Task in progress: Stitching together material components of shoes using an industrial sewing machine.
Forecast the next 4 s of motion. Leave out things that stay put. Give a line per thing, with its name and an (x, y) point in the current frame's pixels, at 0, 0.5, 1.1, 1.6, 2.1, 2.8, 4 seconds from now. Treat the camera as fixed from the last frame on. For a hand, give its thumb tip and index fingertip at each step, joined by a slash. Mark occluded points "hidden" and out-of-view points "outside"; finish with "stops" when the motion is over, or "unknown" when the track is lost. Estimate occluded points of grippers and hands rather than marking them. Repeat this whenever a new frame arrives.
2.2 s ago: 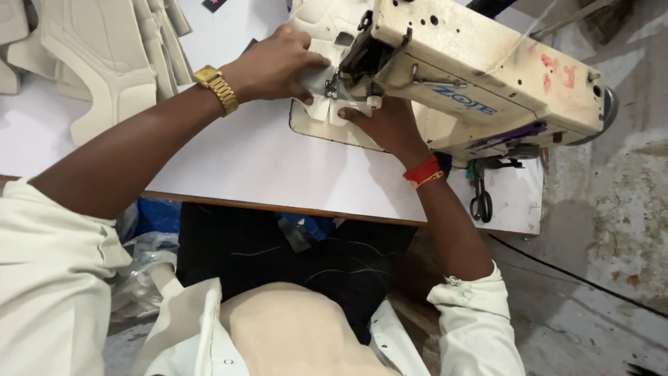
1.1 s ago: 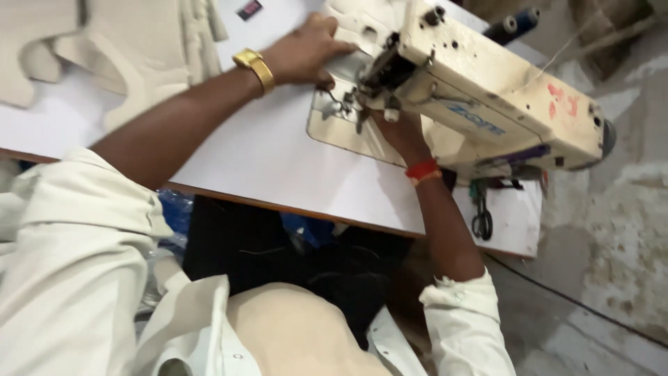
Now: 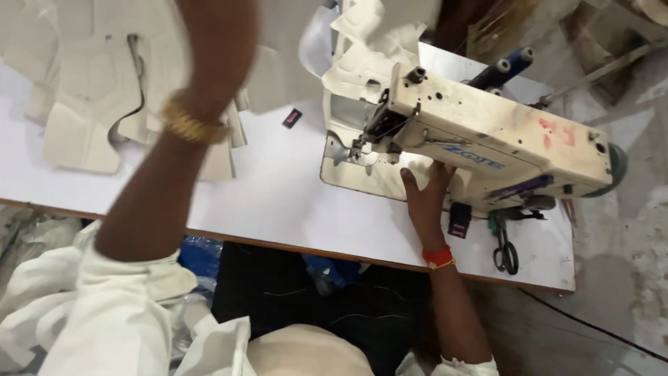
cream and grey shoe upper: (277, 42) (346, 153) (371, 165) (357, 158) (357, 154) (351, 154) (348, 140)
left hand: outside (336, 132)/(341, 97) (342, 219)/(346, 209) (327, 174)/(340, 167) (328, 173)/(340, 165) (325, 164)/(341, 159) (334, 161)/(351, 129)
right hand: (405, 170)/(436, 148) (415, 193)/(417, 174) (377, 218)/(371, 203) (386, 193)/(371, 178) (383, 192)/(368, 178) (384, 180)/(365, 168) (362, 172)/(380, 147)

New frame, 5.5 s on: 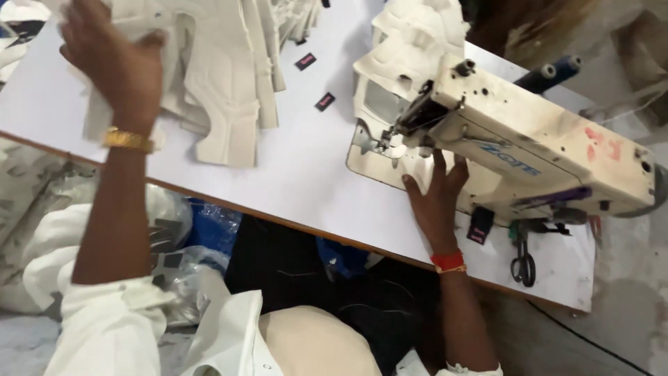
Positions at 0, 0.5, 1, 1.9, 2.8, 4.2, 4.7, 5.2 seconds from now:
cream and grey shoe upper: (209, 52) (330, 24) (381, 129) (385, 136) (383, 137) (380, 123) (381, 114) (383, 103)
left hand: (162, 36)/outside outside (359, 104)/(376, 75) (353, 156)/(362, 150) (355, 150)/(366, 154) (356, 136)/(369, 129) (361, 145)/(380, 114) (365, 136)/(380, 102)
right hand: (405, 181)/(437, 150) (424, 169)/(458, 146) (443, 185)/(443, 167) (419, 186)/(409, 166) (415, 179)/(398, 163) (413, 155)/(416, 147) (391, 157)/(411, 135) (395, 155)/(405, 146)

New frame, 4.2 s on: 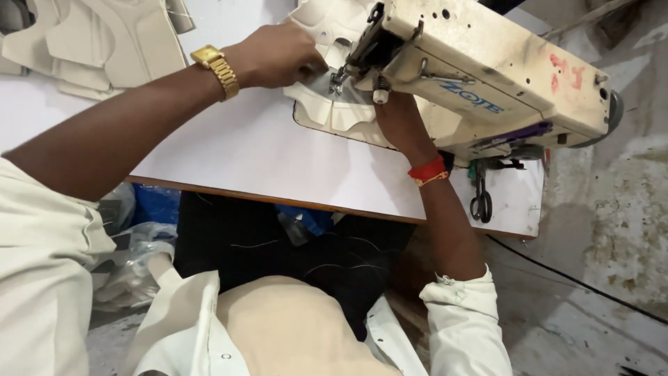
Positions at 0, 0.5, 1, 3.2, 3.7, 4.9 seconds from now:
cream and grey shoe upper: (332, 61) (330, 46) (330, 32) outside stops
cream and grey shoe upper: hidden hidden hidden outside (319, 83) (333, 77)
left hand: (307, 79)/(321, 70) (314, 90)/(332, 49) (317, 78)/(332, 35) outside (298, 57)/(312, 9) (306, 103)/(322, 94)
right hand: (374, 98)/(377, 89) (348, 101)/(369, 74) (354, 99)/(364, 88) (386, 113)/(427, 88) (396, 135)/(390, 119) (374, 125)/(357, 106)

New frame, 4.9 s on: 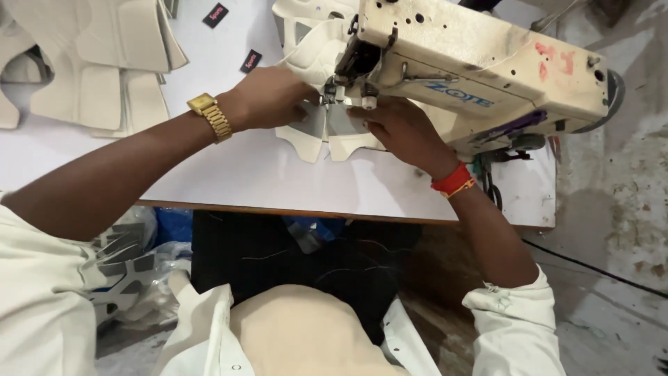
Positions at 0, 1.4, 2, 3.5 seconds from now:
cream and grey shoe upper: (322, 86) (319, 87) (319, 81) (320, 68)
left hand: (298, 115)/(313, 104) (297, 114)/(309, 107) (300, 103)/(306, 104) (300, 106)/(316, 66)
right hand: (368, 127)/(349, 111) (362, 126)/(339, 114) (363, 116)/(338, 103) (348, 102)/(353, 89)

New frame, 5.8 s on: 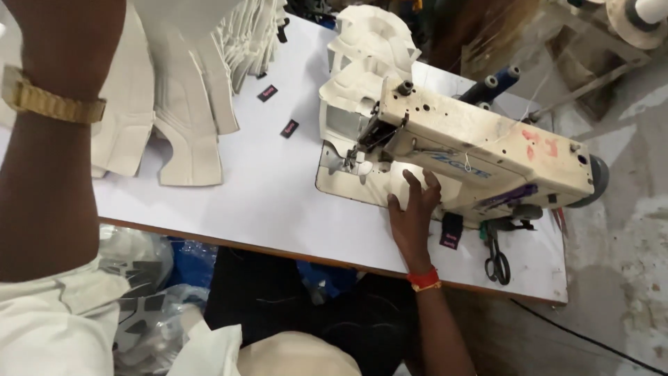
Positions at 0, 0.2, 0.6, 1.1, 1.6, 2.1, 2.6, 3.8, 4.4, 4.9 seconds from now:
cream and grey shoe upper: hidden hidden (346, 128) (364, 181) (347, 170) (345, 159) (344, 160) (344, 148) (345, 142) (348, 130)
right hand: (390, 198)/(405, 173) (393, 197)/(410, 174) (407, 169)/(412, 157) (396, 230)/(382, 205) (373, 211)/(369, 191) (377, 200)/(364, 184) (375, 199)/(360, 186) (380, 176)/(373, 169) (354, 180)/(368, 159) (355, 171)/(367, 162)

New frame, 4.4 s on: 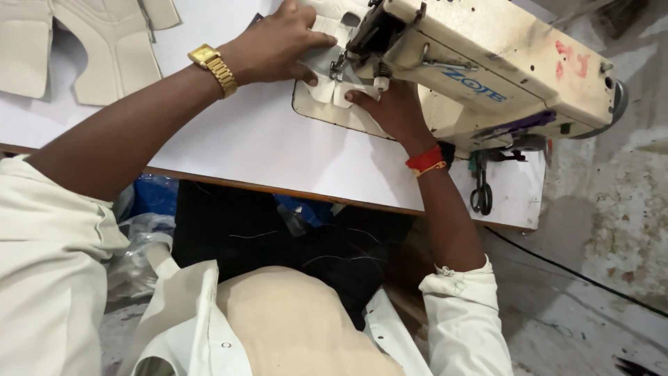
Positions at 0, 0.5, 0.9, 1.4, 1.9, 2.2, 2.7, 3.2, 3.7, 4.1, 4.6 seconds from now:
cream and grey shoe upper: (336, 42) (339, 26) (341, 23) (346, 5) (336, 1) stops
white sewing thread: hidden hidden hidden hidden (381, 60) (379, 53) (350, 84) (330, 135) (405, 123) (422, 118) (400, 191)
left hand: (310, 86)/(333, 41) (315, 71)/(335, 24) (317, 64)/(335, 19) (319, 62)/(343, 18) (369, 68)/(368, 61) (360, 60)/(354, 63) (339, 88)/(337, 95) (311, 156)/(314, 168) (316, 222)/(316, 235) (287, 241)/(308, 206) (435, 165)/(449, 155)
right hand: (345, 94)/(362, 68) (346, 84)/(361, 73) (352, 81)/(354, 70) (359, 102)/(380, 76) (351, 144)/(373, 109) (352, 144)/(373, 111) (352, 142)/(374, 109) (352, 139)/(367, 111) (407, 182)/(375, 156) (460, 207)/(447, 184) (407, 286)/(400, 286)

